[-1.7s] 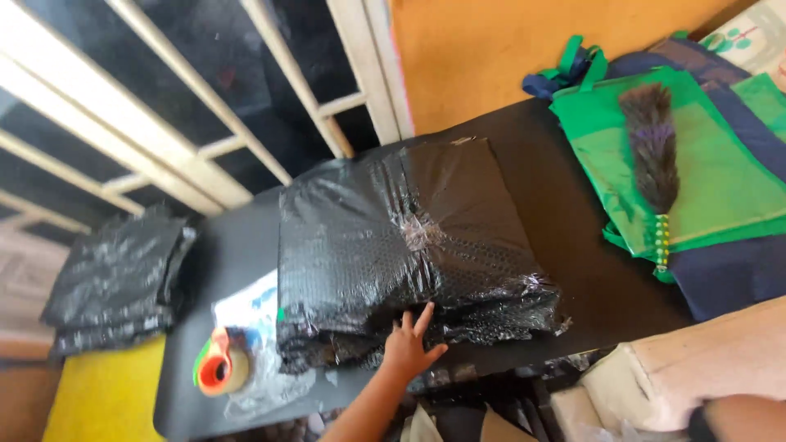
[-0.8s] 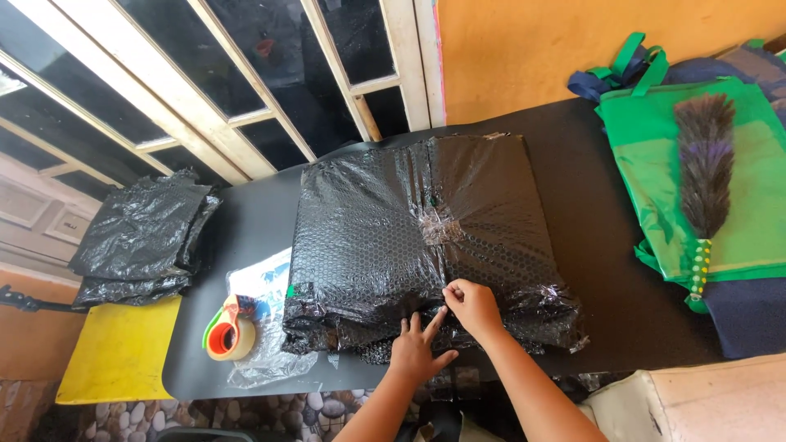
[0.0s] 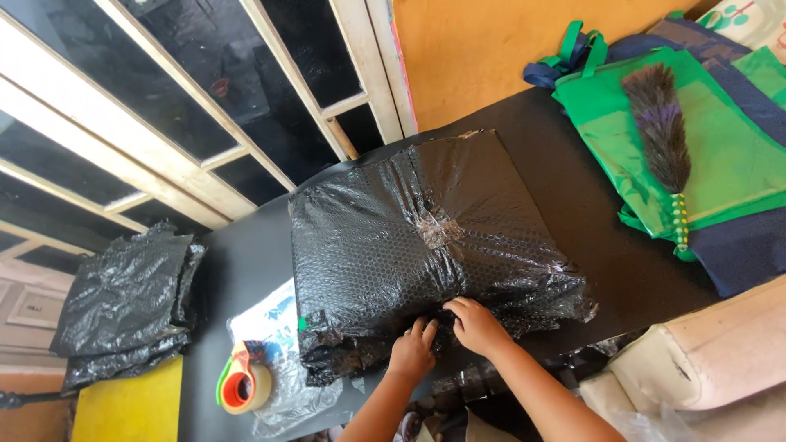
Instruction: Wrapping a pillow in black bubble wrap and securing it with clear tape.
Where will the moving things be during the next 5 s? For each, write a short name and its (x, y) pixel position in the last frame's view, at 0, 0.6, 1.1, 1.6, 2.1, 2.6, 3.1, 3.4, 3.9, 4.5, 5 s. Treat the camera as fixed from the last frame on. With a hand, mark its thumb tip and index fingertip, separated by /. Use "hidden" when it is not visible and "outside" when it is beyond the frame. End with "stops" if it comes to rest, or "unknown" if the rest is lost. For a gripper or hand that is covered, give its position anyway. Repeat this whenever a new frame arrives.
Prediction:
pillow wrapped in black bubble wrap: (427, 252) (425, 249) (418, 250) stops
piece of clear tape: hidden hidden hidden hidden hidden (493, 375) (493, 375) (496, 377) (444, 304) (421, 287) (426, 290)
left hand: (431, 352)/(435, 320) (424, 342)/(418, 330) (415, 334)/(413, 313) (410, 320)/(409, 314) (405, 299)/(403, 283) (400, 293)/(421, 291) (397, 293)/(421, 289) (402, 290)/(425, 290) (402, 290)/(423, 290) (403, 290)/(415, 278) (399, 294)/(424, 278)
right hand: (456, 320)/(443, 306) (453, 320)/(459, 327) (446, 306)/(438, 302) (442, 298)/(441, 299) (438, 294)/(445, 276) (447, 279)/(454, 273) (522, 377)/(529, 375) (501, 382)/(508, 379) (449, 319)/(454, 313) (422, 290)/(428, 288) (441, 290)/(435, 292)

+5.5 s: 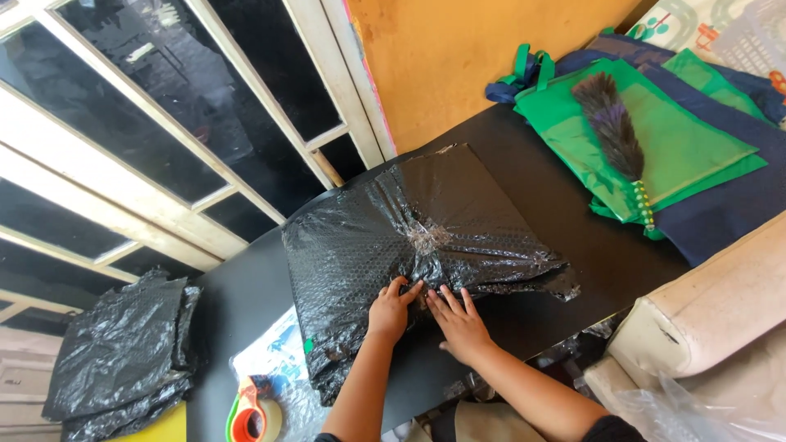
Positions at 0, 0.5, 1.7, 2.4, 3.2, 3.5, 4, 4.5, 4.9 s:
left hand: (403, 304)/(421, 283) (335, 361)/(324, 347) (337, 408)/(333, 406) (346, 377)/(347, 367) (318, 352)/(316, 345) (315, 349)/(316, 342) (318, 352)/(318, 334) (334, 365)/(322, 350) (340, 401)/(337, 391)
right hand: (437, 348)/(427, 299) (427, 348)/(413, 294) (363, 381)/(348, 373) (350, 389)/(353, 393) (322, 332)/(326, 331) (322, 329)/(328, 325) (321, 331)/(327, 328) (357, 368)/(348, 357) (364, 362)/(358, 372)

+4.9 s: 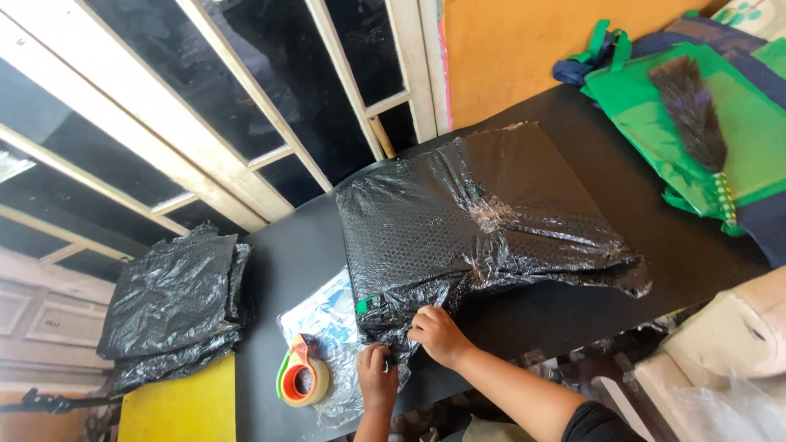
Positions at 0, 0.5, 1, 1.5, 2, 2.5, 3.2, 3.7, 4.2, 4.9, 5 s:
piece of clear tape: hidden hidden hidden (535, 364) (535, 364) (535, 364) (535, 364) (535, 364) (534, 359) (382, 295) (369, 292)
left hand: (389, 366)/(388, 355) (384, 364)/(375, 353) (377, 338)/(373, 333) (380, 322)/(376, 320) (378, 333)/(370, 317) (361, 312)/(354, 307) (377, 318)/(373, 303) (365, 307)/(369, 300) stops
right hand: (419, 329)/(414, 337) (416, 347)/(392, 324) (410, 347)/(399, 332) (385, 330)/(387, 319) (391, 320)/(388, 317) (371, 299)/(371, 301) (400, 272)/(398, 267) (567, 362)/(578, 354) (547, 368)/(549, 369) (385, 310)/(394, 310) (371, 305)/(382, 304)

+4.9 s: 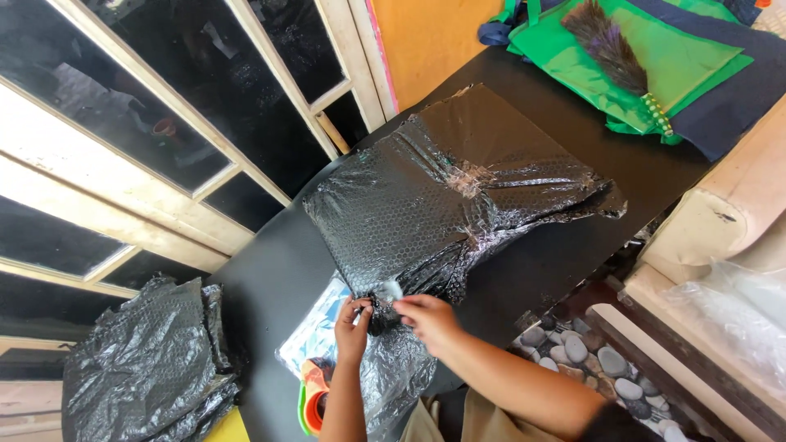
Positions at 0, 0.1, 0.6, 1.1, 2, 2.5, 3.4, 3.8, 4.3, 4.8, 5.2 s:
piece of clear tape: (388, 291) (372, 293) (374, 303) (376, 306) hidden hidden hidden hidden hidden hidden hidden
left hand: (370, 307)/(369, 305) (370, 306)/(368, 305) (364, 302)/(365, 304) (376, 300)/(365, 306) (377, 310)/(367, 292) (382, 319)/(366, 290) (429, 277)/(411, 269) (574, 245)/(582, 211) (561, 242)/(566, 241) (567, 217)/(570, 220) (555, 212)/(556, 214)
right hand: (396, 305)/(403, 302) (378, 304)/(387, 301) (377, 305)/(387, 300) (387, 305)/(395, 298) (385, 309)/(374, 287) (383, 310)/(369, 289) (614, 207)/(615, 202) (589, 219)/(595, 218) (588, 231)/(580, 210) (580, 223)/(583, 219) (578, 215)/(575, 200)

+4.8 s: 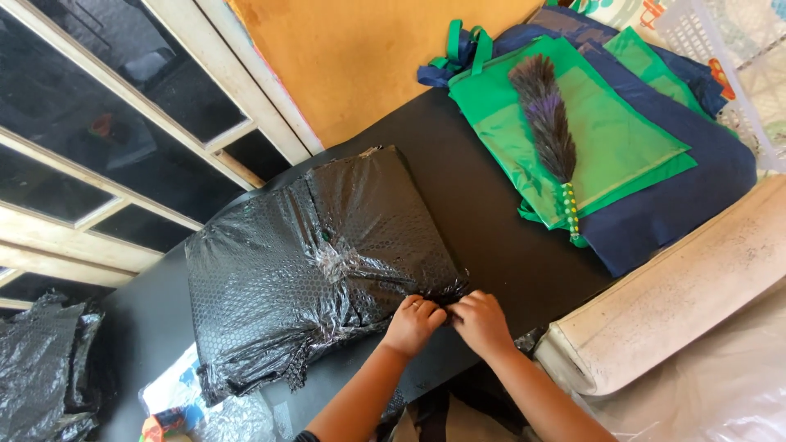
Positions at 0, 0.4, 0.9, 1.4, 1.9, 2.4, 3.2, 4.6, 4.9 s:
piece of clear tape: hidden hidden hidden (387, 405) (387, 405) (387, 405) (400, 402) (442, 275) (443, 273)
left hand: (439, 310)/(438, 317) (434, 299)/(431, 304) (434, 302)/(431, 294) (413, 292)/(401, 287) (413, 290)/(419, 286) (414, 287)/(425, 282) stops
right hand: (450, 320)/(455, 316) (444, 315)/(447, 297) (443, 295)/(447, 294) (434, 288)/(445, 292) (443, 305)/(448, 299) (395, 428)/(398, 411) (400, 417)/(407, 413) (444, 274)/(449, 281) (448, 270)/(461, 281)

